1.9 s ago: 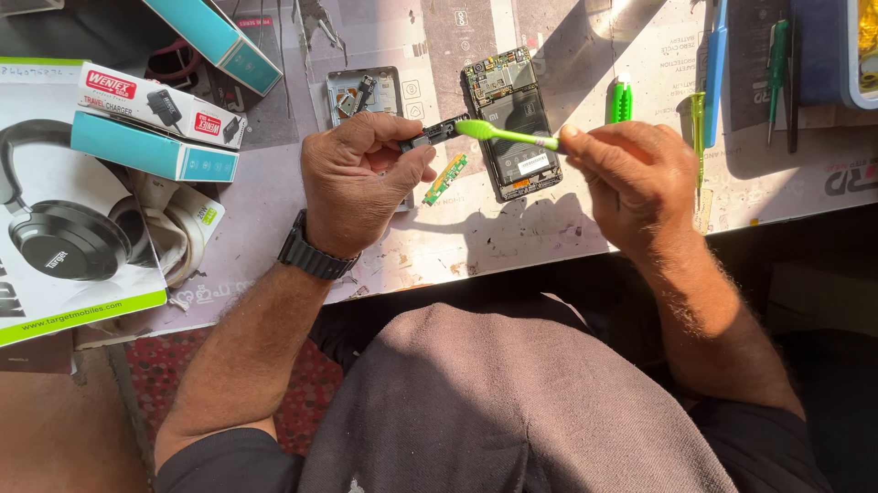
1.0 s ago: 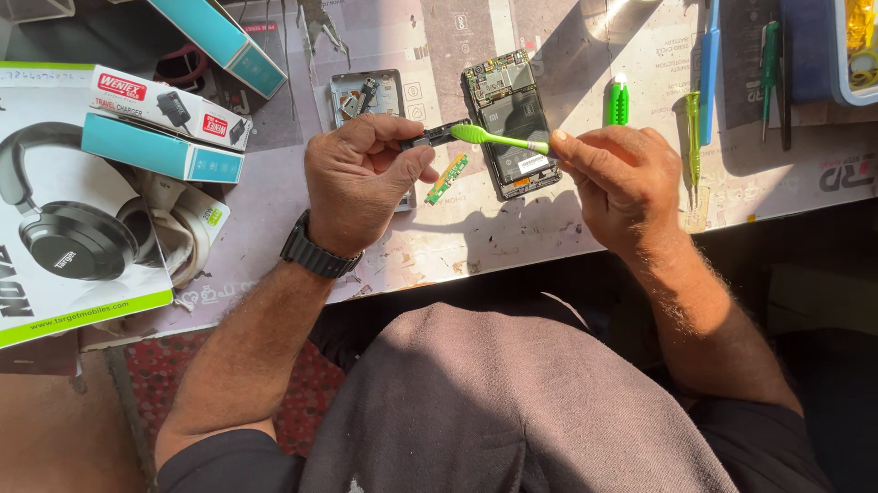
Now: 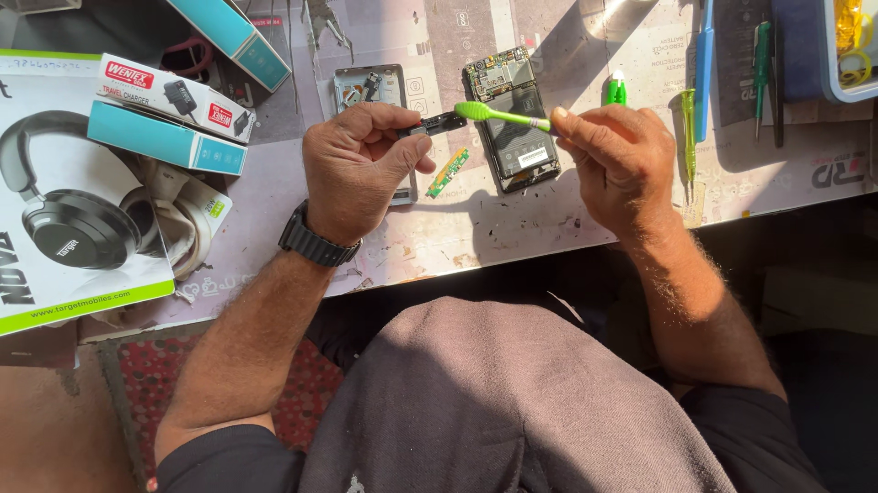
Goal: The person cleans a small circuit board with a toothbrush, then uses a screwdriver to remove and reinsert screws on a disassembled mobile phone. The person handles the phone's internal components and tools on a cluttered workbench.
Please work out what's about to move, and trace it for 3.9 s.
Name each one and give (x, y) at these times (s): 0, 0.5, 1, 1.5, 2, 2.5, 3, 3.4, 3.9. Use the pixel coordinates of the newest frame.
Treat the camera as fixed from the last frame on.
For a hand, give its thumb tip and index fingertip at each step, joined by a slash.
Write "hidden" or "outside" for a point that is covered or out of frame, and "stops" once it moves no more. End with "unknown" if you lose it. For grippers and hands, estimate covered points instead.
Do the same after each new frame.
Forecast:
green and purple toothbrush: (543, 125) (550, 125) (526, 133) (527, 134) (566, 109) (554, 117) (530, 135) (510, 141) (553, 122)
narrow black speaker module: (431, 125) (436, 125) (437, 123) (443, 125) (445, 126) (443, 130) (445, 133) (453, 130) (439, 129)
left hand: (425, 141)/(419, 123) (427, 143)/(419, 123) (428, 144)/(422, 120) (434, 149)/(430, 126) (430, 146)/(427, 124) (433, 151)/(429, 124) (437, 155)/(433, 127) (437, 158)/(436, 129) (429, 155)/(425, 125)
right hand: (559, 135)/(560, 119) (559, 132)/(557, 114) (547, 139)/(542, 120) (553, 140)/(546, 122) (578, 115)/(578, 104) (573, 125)/(573, 111) (547, 145)/(543, 129) (533, 150)/(524, 134) (567, 136)/(563, 120)

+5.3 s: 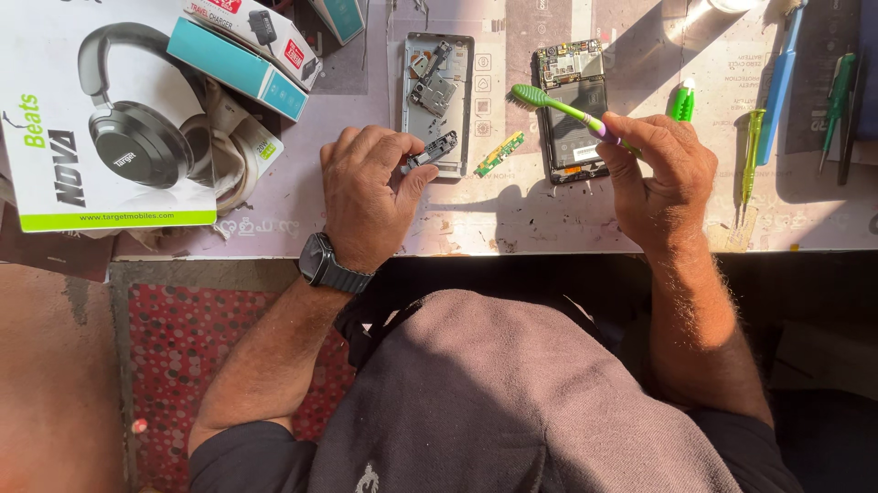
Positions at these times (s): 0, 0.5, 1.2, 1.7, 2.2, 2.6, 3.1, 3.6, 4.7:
green and purple toothbrush: (587, 119) (588, 121) (596, 128) (696, 102) (662, 125) (646, 131) (672, 118) (586, 150) (535, 159)
narrow black speaker module: (429, 152) (451, 160) stops
black board cover with metal shield: (432, 81) (432, 81) (432, 81) (432, 81) (432, 81) (435, 72) (442, 67) (518, 124) (500, 99)
left hand: (437, 171)/(420, 151) (444, 129)/(423, 84) (439, 78)/(420, 55) (412, 50)/(417, 28) (455, 102)/(427, 56) (453, 99)/(431, 57) (450, 60)/(438, 47) (531, 149)/(533, 104) (428, 73)/(525, 49)
right hand: (594, 137)/(605, 123) (597, 133)/(612, 118) (603, 135)/(616, 123) (689, 138)/(690, 119) (664, 151)/(667, 144) (647, 151)/(658, 141) (666, 149)/(674, 135) (536, 148)/(556, 146) (544, 193)/(554, 142)

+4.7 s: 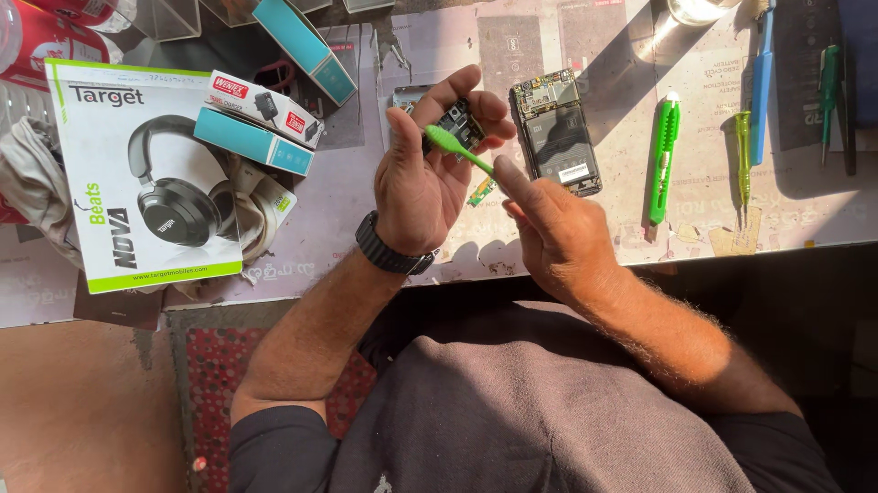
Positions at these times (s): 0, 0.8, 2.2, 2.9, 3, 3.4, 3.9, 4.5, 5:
green and purple toothbrush: (494, 173) (482, 177) (489, 158) (505, 147) (508, 128) (525, 146) (499, 170) (514, 142) (503, 140)
black board cover with metal shield: (454, 126) (448, 116) (444, 117) (428, 109) (434, 108) (426, 106) (430, 104) (441, 113) (446, 113)
left hand: (384, 114)/(472, 82) (371, 100)/(468, 61) (363, 105)/(452, 58) (358, 98)/(447, 48) (363, 100)/(449, 45) (355, 91)/(444, 45) (354, 88)/(448, 48) (369, 92)/(462, 54) (368, 90)/(462, 52)
right hand: (514, 202)/(501, 155) (496, 202)/(486, 152) (506, 185)/(495, 140) (526, 168)/(510, 121) (529, 161)/(516, 112) (541, 175)/(528, 130) (523, 189)/(503, 148) (520, 173)/(511, 123) (509, 173)/(499, 123)

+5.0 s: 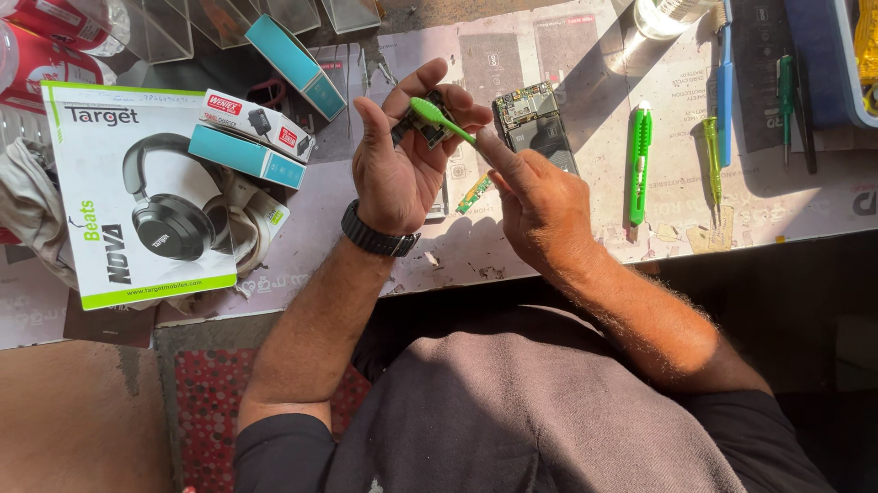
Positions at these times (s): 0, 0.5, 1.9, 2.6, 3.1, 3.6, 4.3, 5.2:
green and purple toothbrush: (479, 142) (495, 133) (682, 133) (694, 143) stops
black board cover with metal shield: (425, 120) (432, 121) (345, 126) hidden hidden hidden (417, 124) (417, 124)
small green circuit board: (475, 193) (475, 193) (475, 193) (475, 193) (475, 193) (475, 193) (501, 183) (542, 218)
left hand: (352, 103)/(440, 67) (360, 106)/(440, 66) (295, 116)/(354, 105) (453, 138)/(420, 110) (458, 139)/(416, 119) unknown
right hand: (491, 178)/(477, 130) (509, 166)/(492, 120) (685, 167)/(693, 144) (520, 184)/(522, 159) (616, 169)/(614, 156) (505, 195)/(497, 186) (495, 184)/(494, 163) (566, 225)/(571, 206)

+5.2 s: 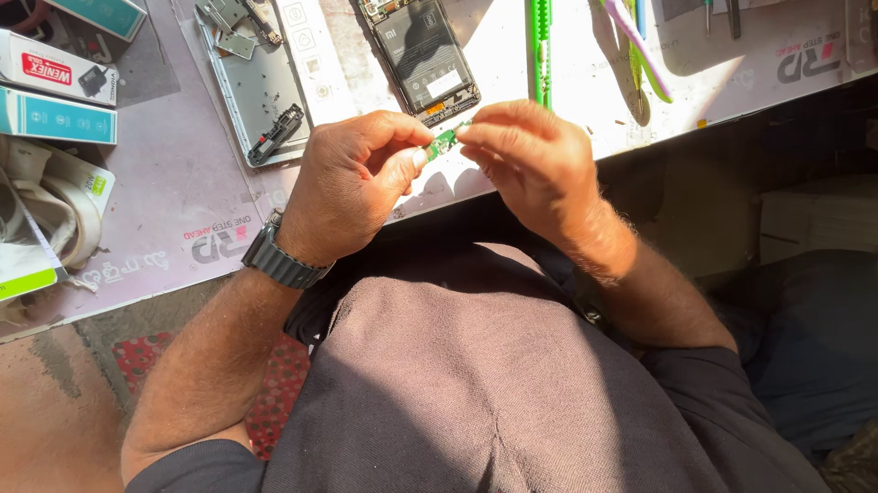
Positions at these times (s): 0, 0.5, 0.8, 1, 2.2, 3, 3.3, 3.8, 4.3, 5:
small green circuit board: (443, 142) (465, 123) (448, 120) stops
left hand: (427, 156)/(434, 140) (418, 87)/(409, 58) (424, 88)/(424, 59) (429, 103)/(419, 65) (440, 133)/(421, 57) (441, 135)/(422, 60) (447, 141)/(424, 60) (439, 153)/(406, 103) (448, 139)/(415, 100) (450, 126)/(415, 103)
right hand: (472, 148)/(472, 123) (496, 121)/(497, 116) (488, 127)/(473, 116) (482, 125)/(470, 112) (474, 115)/(473, 105) (507, 88)/(489, 75) (510, 77)/(504, 55) (489, 112)/(497, 96) (487, 108)/(496, 96) (482, 111)/(494, 103)

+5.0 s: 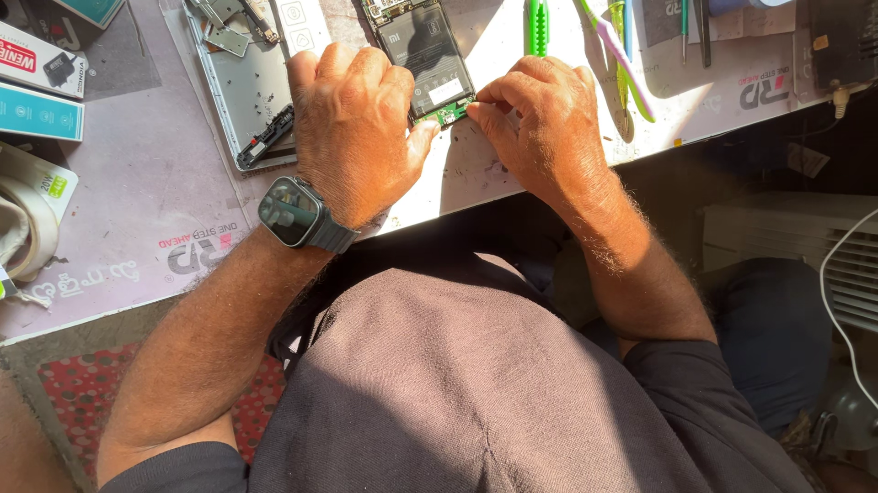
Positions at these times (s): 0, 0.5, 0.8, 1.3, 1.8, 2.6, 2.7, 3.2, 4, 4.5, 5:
small green circuit board: (446, 115) (444, 117) (449, 102) (449, 102) (449, 102) (547, 85) (547, 95) (484, 64) (432, 92) (412, 105) (410, 111)
opened phone with black battery: (418, 53) (418, 53) (418, 53) (413, 7) (416, 21) (482, 66) (476, 102) (443, 122) (421, 109) (411, 97) (410, 106)
left hand: (438, 126)/(403, 101) (437, 115)/(400, 94) (430, 139)/(408, 103) (463, 168)/(424, 96) (460, 181)/(429, 103) (457, 84)/outside (458, 104)/(465, 21) (434, 142)/(444, 106) (419, 115)/(422, 112) (394, 94)/(396, 104) (392, 99)/(396, 111)
right hand: (471, 113)/(483, 105) (472, 97)/(492, 99) (469, 40)/(498, 42) (437, 42)/(476, 29) (449, 46)/(485, 24) (513, 60)/(501, 18) (501, 76)/(486, 32) (497, 66)/(472, 59) (445, 80)/(431, 74) (426, 87)/(415, 80) (424, 98)/(414, 91)

